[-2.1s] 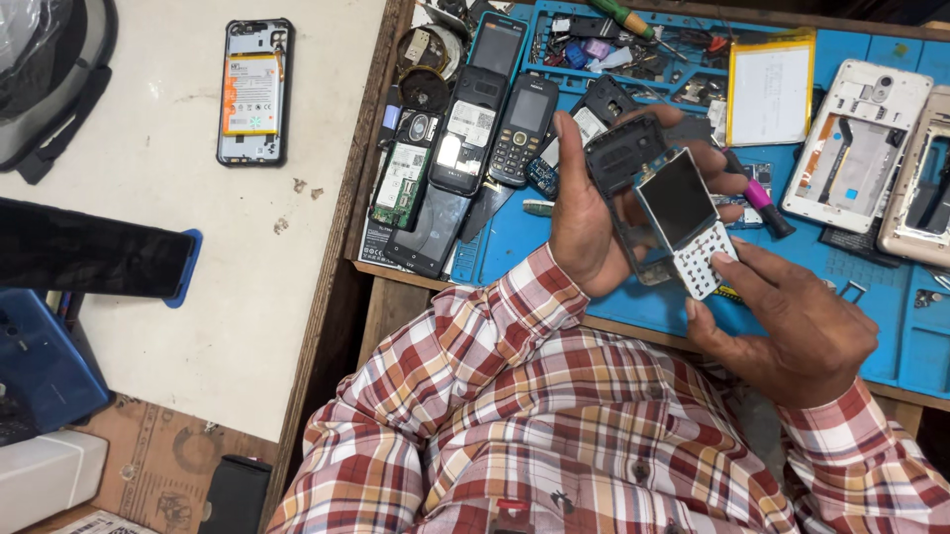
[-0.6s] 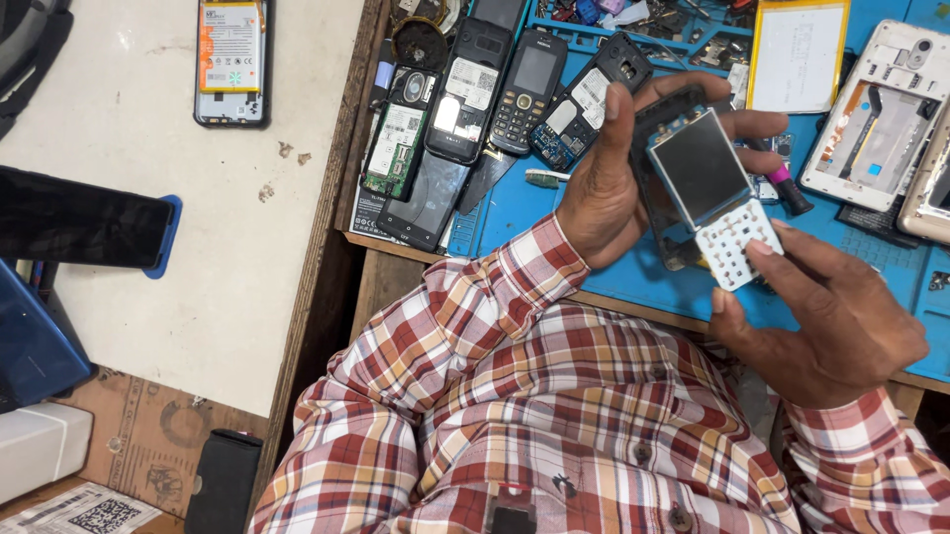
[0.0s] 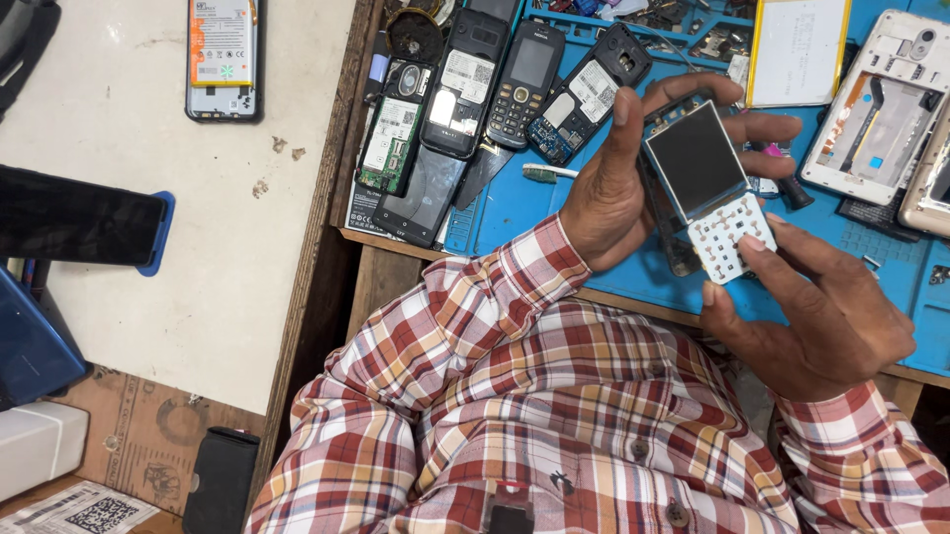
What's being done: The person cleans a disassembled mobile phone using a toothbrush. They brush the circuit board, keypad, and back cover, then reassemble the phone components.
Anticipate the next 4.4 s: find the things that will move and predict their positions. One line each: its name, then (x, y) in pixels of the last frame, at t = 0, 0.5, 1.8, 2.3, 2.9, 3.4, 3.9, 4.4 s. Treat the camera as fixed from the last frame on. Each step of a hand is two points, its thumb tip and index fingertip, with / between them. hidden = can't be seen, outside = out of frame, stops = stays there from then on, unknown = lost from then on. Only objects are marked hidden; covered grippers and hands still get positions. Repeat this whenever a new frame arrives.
blue circuit board with screen and white keypad: (710, 190) (705, 189) (743, 177) (729, 152) (768, 147) (762, 152) (770, 157) (890, 245)
black phone housing frame: (661, 193) (660, 199) (742, 171) (728, 152) (767, 150) (759, 156) (766, 159) (878, 208)
left hand: (611, 99)/(721, 110) (613, 100)/(724, 112) (720, 161)/(744, 141) (713, 155)/(713, 105) (728, 215)/(723, 114) (725, 224)/(727, 127) (729, 204)/(737, 153) (762, 299)/(798, 226)
right hand: (708, 283)/(748, 244) (700, 278)/(738, 241) (755, 240)/(783, 189) (760, 231)/(775, 182) (805, 216)/(810, 172) (785, 219)/(820, 160) (767, 226)/(800, 169) (823, 231)/(788, 179)

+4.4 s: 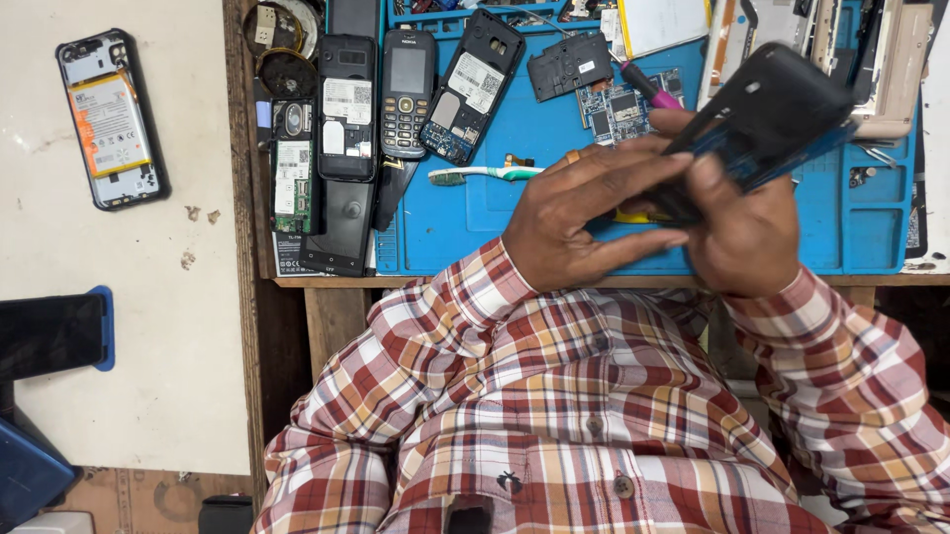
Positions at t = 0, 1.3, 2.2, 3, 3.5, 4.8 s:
blue circuit board with screen and white keypad: (772, 160) (811, 116) (791, 129) (445, 71) (415, 84) (479, 116)
black phone housing frame: (750, 126) (590, 103) (573, 116) (571, 153) (702, 62) (710, 94)
green and white toothbrush: (514, 172) (514, 172) (514, 172) (514, 172) (514, 172) (541, 157)
left hand: (669, 244)/(676, 166) (627, 174)/(603, 103) (642, 209)/(628, 153) (420, 47)/(427, 43) (342, 28)/outside (417, 54)/outside
right hand: (704, 163)/(670, 113) (885, 118)/(750, 102) (710, 181)/(727, 70) (580, 241)/(584, 203) (638, 174)/(671, 133) (626, 169)/(603, 133)

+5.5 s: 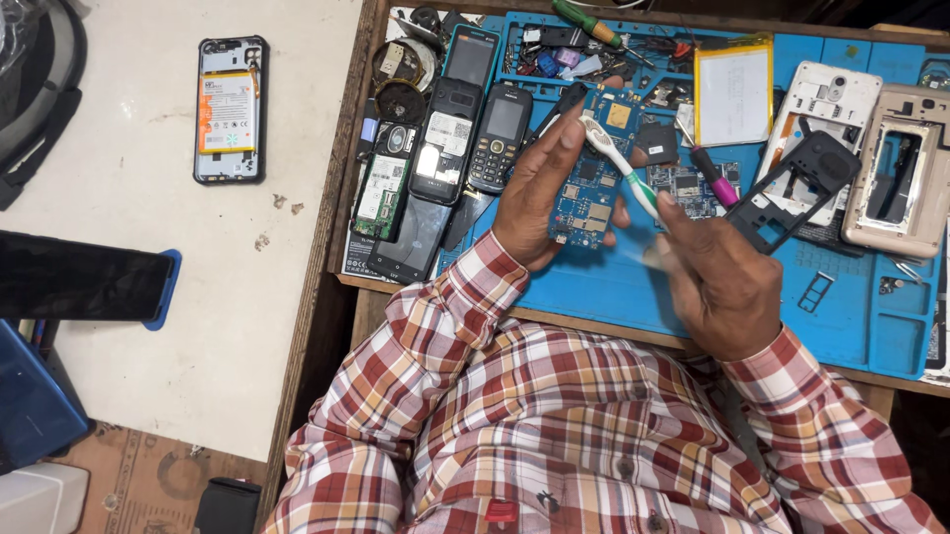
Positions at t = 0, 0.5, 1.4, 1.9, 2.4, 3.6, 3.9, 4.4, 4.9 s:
blue circuit board with screen and white keypad: (597, 168) (591, 162) (562, 137) (591, 177) (624, 226) (656, 248) (655, 249) (662, 252) (665, 256)
green and white toothbrush: (644, 193) (690, 178) (617, 228) (685, 177) (766, 154) (710, 161) (712, 158) (709, 164) (717, 169)
left hand: (565, 124)/(611, 79) (564, 117)/(611, 74) (521, 106)/(558, 61) (568, 127)/(622, 117) (625, 173)/(664, 209) (645, 206)/(686, 211) (645, 206)/(684, 214) (648, 211)/(682, 216) (656, 234)/(682, 235)
right hand: (664, 244)/(667, 194) (705, 227)/(710, 190) (667, 262)/(650, 227) (724, 235)/(716, 215) (761, 213)/(754, 192) (720, 215)/(709, 209) (720, 217)/(709, 211) (728, 217)/(712, 219) (731, 216)/(718, 227)

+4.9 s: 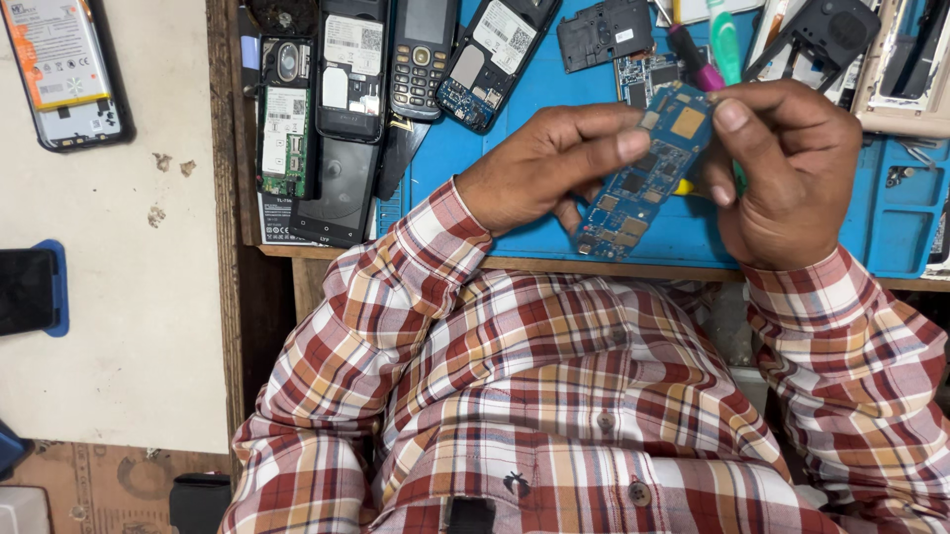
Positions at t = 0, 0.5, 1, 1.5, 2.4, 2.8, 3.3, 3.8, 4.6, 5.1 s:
blue circuit board with screen and white keypad: (646, 171) (656, 163) (652, 109) (668, 84) (674, 79) (673, 80) (678, 73) (666, 85) (649, 87) (661, 73)
green and white toothbrush: (724, 52) (734, 52) (729, 121) (724, 185) (723, 193) (723, 192) (723, 190) (740, 134) (772, 30) (790, 24)
left hand: (634, 148)/(667, 139) (641, 179)/(653, 176) (630, 138)/(650, 112) (621, 136)/(635, 75) (621, 128)/(640, 73) (616, 129)/(641, 78) (623, 152)/(641, 71) (609, 134)/(639, 59) (590, 73)/(602, 44) (549, 39)/(600, 50)
right hand: (733, 107)/(714, 123) (741, 103)/(718, 118) (689, 135)/(680, 152) (708, 119)/(689, 141) (696, 134)/(685, 142) (700, 132)/(684, 145) (701, 127)/(687, 142) (697, 127)/(684, 136) (719, 110)/(736, 72) (738, 100)/(753, 63)

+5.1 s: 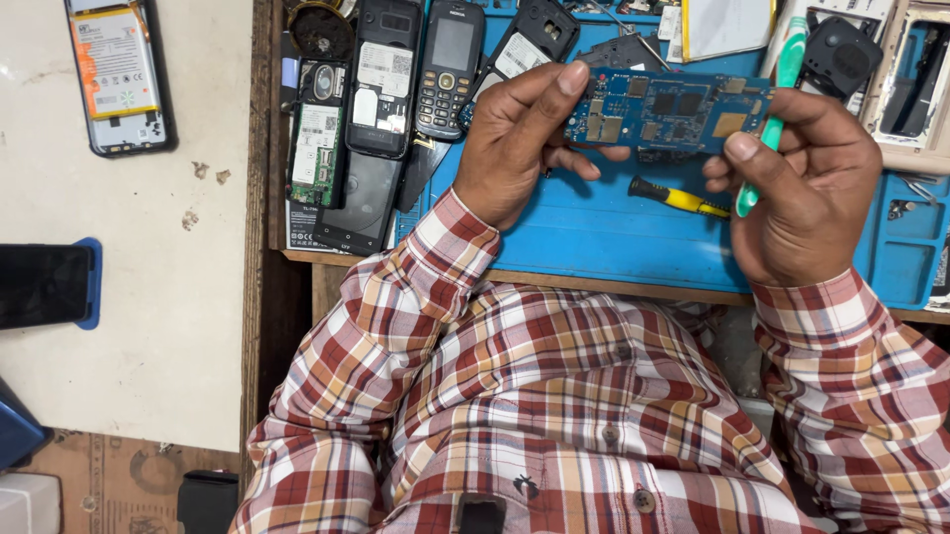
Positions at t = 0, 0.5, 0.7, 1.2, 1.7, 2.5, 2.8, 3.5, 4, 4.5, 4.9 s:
blue circuit board with screen and white keypad: (668, 111) (664, 109) (666, 110) (663, 110) (663, 115) (672, 113) (680, 111) (683, 106) (722, 82) (713, 101) (717, 105)
green and white toothbrush: (787, 71) (774, 65) (778, 63) (779, 64) (779, 68) (783, 63) (789, 56) (801, 49) (856, 49) (874, 63) (875, 60)
left hand: (566, 80)/(612, 90) (562, 70)/(606, 80) (564, 71)/(605, 82) (560, 70)/(602, 74) (558, 73)/(601, 77) (565, 75)/(609, 72) (570, 78)/(614, 75) (574, 81)/(615, 72) (598, 115)/(613, 70) (587, 115)/(598, 89) (598, 136)/(603, 110)
right hand: (740, 137)/(755, 105) (741, 137)/(751, 102) (742, 137)/(751, 103) (737, 140)/(746, 103) (737, 146)/(743, 108) (746, 138)/(753, 103) (759, 129)/(759, 98) (763, 123)/(768, 102) (791, 113)/(803, 96) (785, 136)/(813, 110) (795, 134)/(813, 109)

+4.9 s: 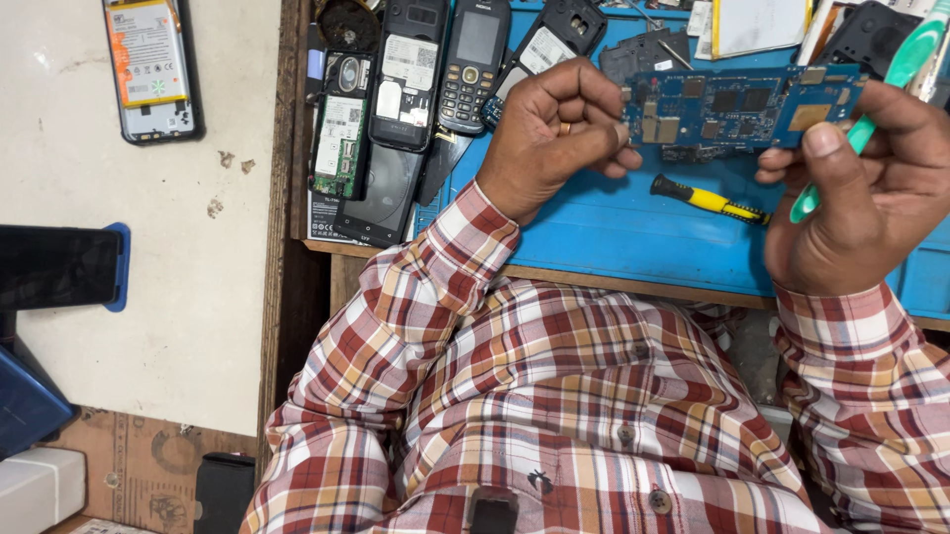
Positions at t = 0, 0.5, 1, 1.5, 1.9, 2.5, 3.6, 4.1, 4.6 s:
blue circuit board with screen and white keypad: (741, 107) (737, 150) (685, 173) (680, 165) (667, 175) (696, 127) (689, 114) (699, 132) (715, 138)
green and white toothbrush: (907, 62) (900, 68) (852, 75) (819, 72) (768, 76) (826, 71) (809, 85) (791, 75) (821, 69)
left hand: (618, 137)/(624, 112) (646, 170)/(673, 161) (644, 150)/(671, 160) (640, 138)/(669, 147) (630, 134)/(661, 155) (621, 127)/(656, 120) (600, 77)/(634, 85) (615, 109)/(645, 72) (631, 135)/(660, 97)
right hand: (821, 138)/(841, 112) (818, 129)/(832, 113) (773, 148)/(786, 125) (760, 159)/(779, 94) (739, 188)/(757, 103) (748, 159)/(798, 95) (716, 176)/(776, 109) (753, 148)/(756, 128) (758, 144)/(767, 139)

